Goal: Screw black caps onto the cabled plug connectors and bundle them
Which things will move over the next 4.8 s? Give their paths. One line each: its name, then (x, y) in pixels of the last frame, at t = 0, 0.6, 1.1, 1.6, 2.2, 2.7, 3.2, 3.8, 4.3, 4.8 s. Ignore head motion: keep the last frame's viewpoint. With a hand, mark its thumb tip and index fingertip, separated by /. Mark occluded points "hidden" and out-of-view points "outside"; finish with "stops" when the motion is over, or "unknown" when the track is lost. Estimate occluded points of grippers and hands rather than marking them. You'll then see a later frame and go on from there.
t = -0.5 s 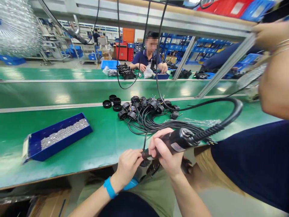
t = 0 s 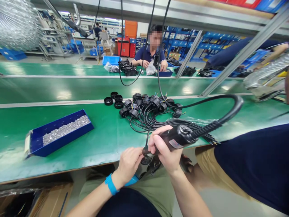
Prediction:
black electric screwdriver: (168, 140) (162, 142) (160, 142) (158, 144) (157, 140) (154, 140) (181, 155) (173, 151) (163, 142) (162, 142)
black round capped connector with cable: (146, 159) (145, 159) (145, 158) (138, 154) (136, 150) (136, 150) (139, 159) (136, 152) stops
left hand: (142, 154)/(144, 153) (145, 155)/(145, 153) (144, 154)/(144, 154) (145, 152)/(146, 148) (147, 155)/(146, 150) (146, 153)/(145, 151) (151, 164)/(144, 151) (120, 138)/(117, 129) (79, 125)/(77, 127) (72, 118)/(72, 120)
right hand: (153, 135)/(155, 136) (146, 136)/(148, 135) (143, 138)/(146, 136) (142, 146)/(143, 137) (149, 142)/(146, 138) (146, 140)/(145, 136) (185, 152)/(170, 143) (172, 147)/(163, 142) (158, 140)/(154, 136) (157, 139)/(153, 135)

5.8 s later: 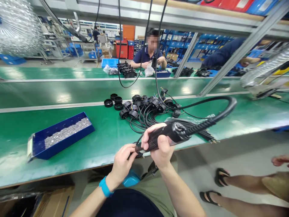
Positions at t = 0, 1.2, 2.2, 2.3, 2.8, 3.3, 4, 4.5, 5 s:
black electric screwdriver: (162, 136) (145, 131) (142, 127) (142, 125) (140, 124) (173, 146) (164, 145) stops
left hand: (136, 152)/(137, 153) (140, 149)/(136, 139) (140, 149)/(135, 145) (141, 149)/(135, 146) (140, 149)/(136, 143) (142, 152)/(134, 138) (87, 124)/(83, 126) (82, 122)/(82, 126) (80, 120)/(78, 122)
right hand: (159, 134)/(151, 131) (129, 132)/(134, 131) (128, 128)/(134, 132) (128, 128)/(133, 132) (126, 126)/(132, 129) (172, 142)/(163, 138) (159, 139)/(155, 137) (161, 141)/(157, 139) (157, 141)/(154, 139)

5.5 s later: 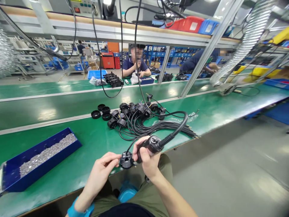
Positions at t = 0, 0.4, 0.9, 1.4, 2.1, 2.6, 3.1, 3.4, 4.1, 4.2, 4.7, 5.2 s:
black electric screwdriver: (148, 148) (146, 147) (153, 145) (147, 143) (141, 141) (137, 139) (130, 137) (130, 135) (141, 147) (142, 145) stops
left hand: (120, 159)/(122, 157) (129, 162)/(130, 165) (131, 162)/(132, 164) (127, 159)/(128, 162) (132, 161)/(130, 156) (132, 161)/(128, 153) (131, 163)/(124, 151) (132, 163)/(124, 151) (134, 164)/(124, 149) (134, 165)/(123, 148) (71, 141)/(68, 144) (71, 136)/(71, 139)
right hand: (139, 146)/(138, 145) (138, 146)/(137, 144) (149, 143)/(143, 141) (140, 141)/(137, 140) (131, 140)/(131, 138) (124, 141)/(127, 139) (115, 142)/(121, 143) (116, 140)/(121, 143) (133, 145)/(133, 144) stops

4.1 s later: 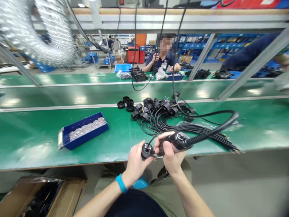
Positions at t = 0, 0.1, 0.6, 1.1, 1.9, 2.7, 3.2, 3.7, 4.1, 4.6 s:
black electric screwdriver: (172, 143) (172, 142) (172, 142) (173, 141) (186, 140) (185, 140) (176, 140) (173, 142) (173, 140) hidden
left hand: (153, 159)/(146, 142) (153, 160)/(146, 141) (101, 124)/(100, 126) (104, 120)/(103, 122) (149, 153)/(149, 155) (148, 148)/(150, 149) (151, 150)/(152, 146) (152, 150)/(154, 146) (151, 150)/(153, 145) (152, 152)/(147, 141)
right hand: (163, 139)/(162, 139) (163, 138)/(162, 139) (164, 136)/(162, 137) (163, 138)/(161, 137) (182, 138)/(172, 135) (179, 136)/(170, 132) (167, 138)/(163, 134) (163, 142)/(159, 135) (165, 141)/(159, 133) unknown

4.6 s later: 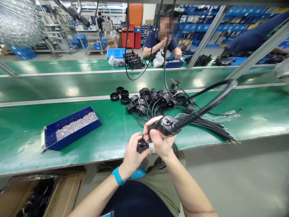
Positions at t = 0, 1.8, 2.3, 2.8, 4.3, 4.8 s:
black electric screwdriver: hidden hidden (218, 135) (274, 152) outside (272, 107)
black round capped connector with cable: (143, 146) (143, 144) (142, 146) (134, 131) (128, 122) (128, 122)
left hand: (149, 147)/(144, 136) (150, 147)/(145, 134) (148, 147)/(145, 138) (137, 131)/(140, 124) unknown

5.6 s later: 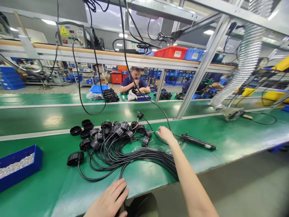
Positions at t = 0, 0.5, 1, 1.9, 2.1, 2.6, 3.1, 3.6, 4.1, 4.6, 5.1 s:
black round plug connector with cable: (140, 115) (140, 117) (143, 121) (117, 133) hidden hidden hidden hidden hidden hidden hidden
left hand: (125, 208)/(129, 190) (126, 208)/(129, 189) (127, 174)/(130, 166) (118, 136)/(116, 146) (131, 150)/(129, 153) (140, 147)/(138, 148) (134, 146)/(131, 143) (137, 157)/(136, 148) (125, 161)/(131, 148) (125, 162)/(132, 148) (139, 147)/(137, 149)
right hand: (156, 132)/(158, 132) (154, 118)/(156, 120) (164, 111)/(164, 114) (141, 150)/(141, 152) (140, 152)/(139, 153) (132, 159)/(132, 160) (133, 161)/(131, 164) (133, 164)/(131, 167) (128, 168)/(125, 172) (118, 183)/(116, 185) (119, 184)/(118, 187)

